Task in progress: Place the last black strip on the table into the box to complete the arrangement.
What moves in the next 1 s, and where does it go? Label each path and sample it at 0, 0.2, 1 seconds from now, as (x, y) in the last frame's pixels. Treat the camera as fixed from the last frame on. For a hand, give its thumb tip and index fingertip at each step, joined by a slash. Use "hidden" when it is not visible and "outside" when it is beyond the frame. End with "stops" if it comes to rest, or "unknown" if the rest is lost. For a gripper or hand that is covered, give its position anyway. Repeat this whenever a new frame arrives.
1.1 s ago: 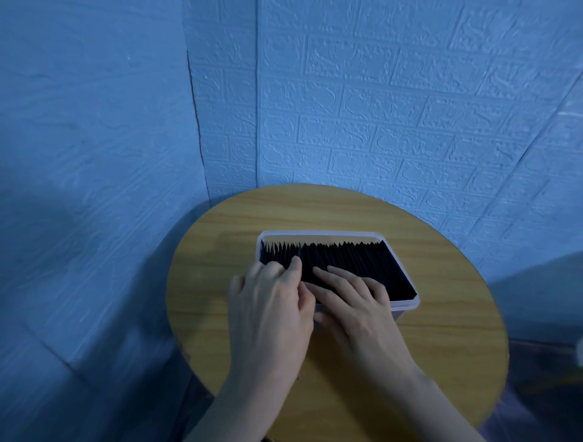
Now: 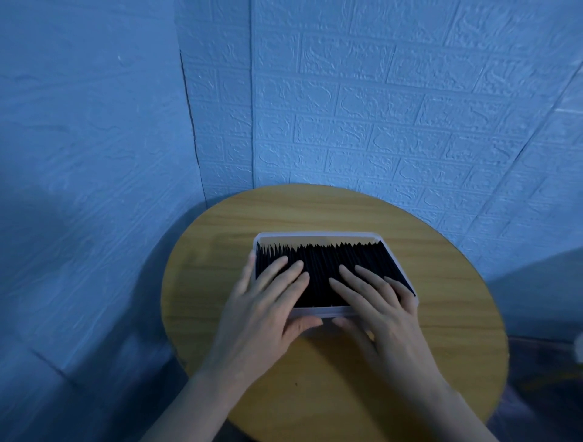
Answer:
clear plastic box of black strips: (330, 273) (330, 273) (328, 245)
left hand: (319, 312)/(303, 273) (316, 317)/(313, 279) (310, 274)/(317, 247)
right hand: (336, 313)/(333, 277) (341, 309)/(334, 280) (357, 273)/(348, 251)

